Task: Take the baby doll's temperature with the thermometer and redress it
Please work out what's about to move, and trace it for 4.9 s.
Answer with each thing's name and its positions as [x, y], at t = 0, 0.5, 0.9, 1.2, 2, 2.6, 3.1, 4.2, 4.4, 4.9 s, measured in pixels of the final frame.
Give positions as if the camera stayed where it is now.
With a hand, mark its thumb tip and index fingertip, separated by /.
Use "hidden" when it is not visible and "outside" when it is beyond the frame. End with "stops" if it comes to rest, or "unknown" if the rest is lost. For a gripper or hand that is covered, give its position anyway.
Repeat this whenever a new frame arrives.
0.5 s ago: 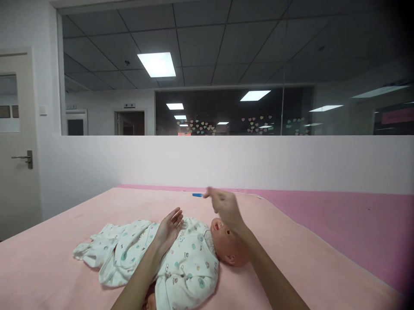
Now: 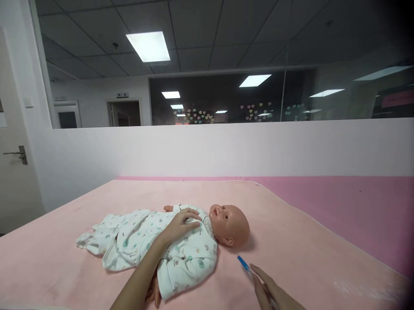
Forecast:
left hand: [200, 223]/[202, 221] [195, 224]/[201, 228] [193, 219]/[194, 214] [195, 218]/[193, 209] [198, 222]/[200, 216] [196, 217]/[199, 213] [185, 228]/[186, 226] [182, 227]/[184, 225] [181, 224]/[184, 222] [181, 226]/[184, 222]

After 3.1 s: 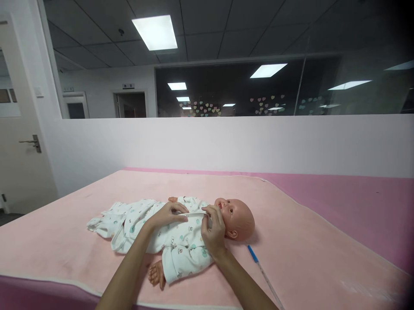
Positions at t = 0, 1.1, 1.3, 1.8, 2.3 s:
right hand: [208, 215]/[202, 209] [198, 220]/[195, 221] [198, 218]/[195, 220] stops

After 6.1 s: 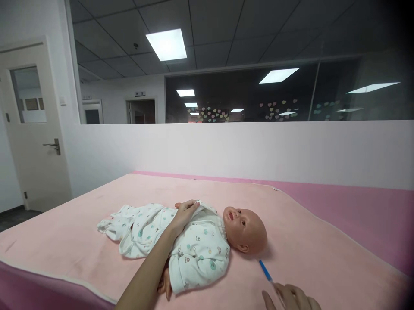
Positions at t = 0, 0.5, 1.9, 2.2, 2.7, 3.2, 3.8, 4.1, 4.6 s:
glass thermometer with blue tip: [268, 272] [258, 249] hidden hidden hidden hidden hidden hidden hidden
left hand: [199, 202]/[202, 207] [199, 203]/[202, 208] [195, 206]/[190, 214] [197, 208]/[190, 214] [196, 207]/[189, 215] [196, 208]/[188, 215] [196, 208]/[189, 211] [193, 205]/[190, 202] [213, 221]/[211, 222]

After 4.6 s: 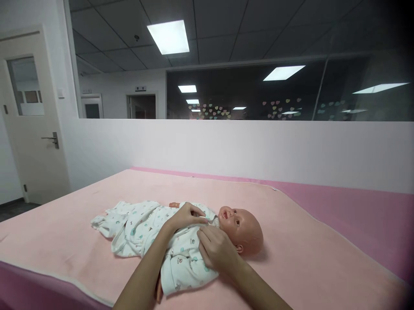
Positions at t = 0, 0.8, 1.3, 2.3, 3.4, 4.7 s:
glass thermometer with blue tip: hidden hidden hidden [208, 219] [208, 206] hidden
left hand: [208, 222]/[207, 223] [202, 206]/[203, 210] [203, 206]/[205, 209] [201, 205]/[203, 209] [189, 200]/[188, 196] [206, 219]/[210, 218]
right hand: [203, 240]/[200, 245] [211, 219]/[203, 218] [197, 223]/[198, 224] [222, 219]/[215, 218] [227, 214]/[224, 205] unknown

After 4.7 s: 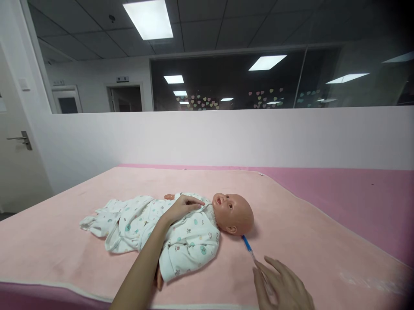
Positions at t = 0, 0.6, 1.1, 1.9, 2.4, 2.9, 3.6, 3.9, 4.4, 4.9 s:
left hand: [201, 206]/[205, 205] [201, 204]/[203, 203] [202, 215]/[205, 207] [202, 209]/[204, 198] [200, 207]/[202, 202] [195, 202]/[197, 201] [185, 219]/[186, 209] [185, 216]/[184, 211] stops

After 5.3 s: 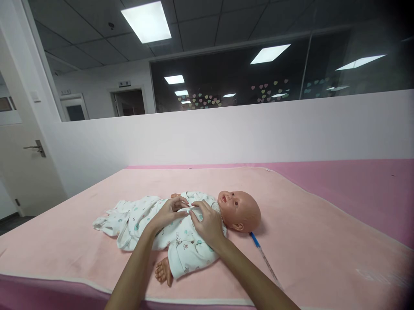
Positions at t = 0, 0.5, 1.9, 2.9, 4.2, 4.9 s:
left hand: [189, 213]/[190, 206] [189, 213]/[191, 209] [187, 209]/[189, 209] [173, 204]/[176, 216] [173, 216]/[176, 214] [173, 220]/[178, 215]
right hand: [193, 211]/[192, 206] [193, 213]/[191, 206] [192, 210]/[189, 208] [185, 215]/[185, 218] [174, 216]/[175, 214] [178, 213]/[175, 212]

